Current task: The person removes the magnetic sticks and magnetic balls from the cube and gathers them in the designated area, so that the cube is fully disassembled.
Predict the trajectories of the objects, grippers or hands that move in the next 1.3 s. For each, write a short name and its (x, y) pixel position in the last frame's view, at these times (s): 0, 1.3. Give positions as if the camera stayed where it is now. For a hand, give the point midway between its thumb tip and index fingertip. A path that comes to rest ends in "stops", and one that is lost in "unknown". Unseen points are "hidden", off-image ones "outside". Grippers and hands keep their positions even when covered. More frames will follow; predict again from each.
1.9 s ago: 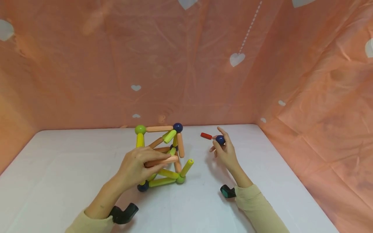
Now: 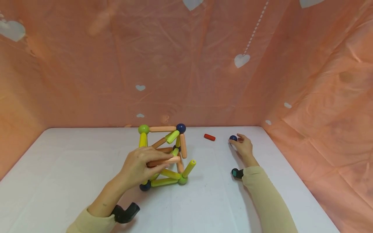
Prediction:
right hand: (232, 137) (209, 134)

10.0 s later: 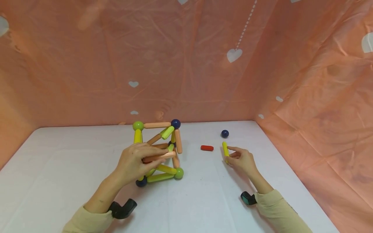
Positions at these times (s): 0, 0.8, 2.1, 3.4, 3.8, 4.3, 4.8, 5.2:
left hand: (162, 158) (163, 158) (163, 156) (156, 153) (146, 155) (140, 158) stops
right hand: (225, 153) (224, 157) (202, 149) (183, 150) (178, 150) (172, 152) (166, 155) (163, 157)

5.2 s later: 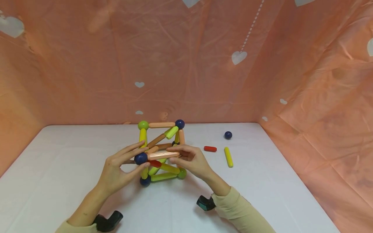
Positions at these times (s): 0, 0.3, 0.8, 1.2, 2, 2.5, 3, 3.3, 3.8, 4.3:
long peach magnetic stick: (164, 155) (164, 155) (164, 157) (179, 155) (205, 148) (228, 148) (239, 150) (241, 151) (238, 154) (235, 155)
right hand: (167, 156) (167, 156) (169, 156) (182, 156) (207, 150) (230, 150) (240, 153) (241, 152) (239, 155) (236, 157)

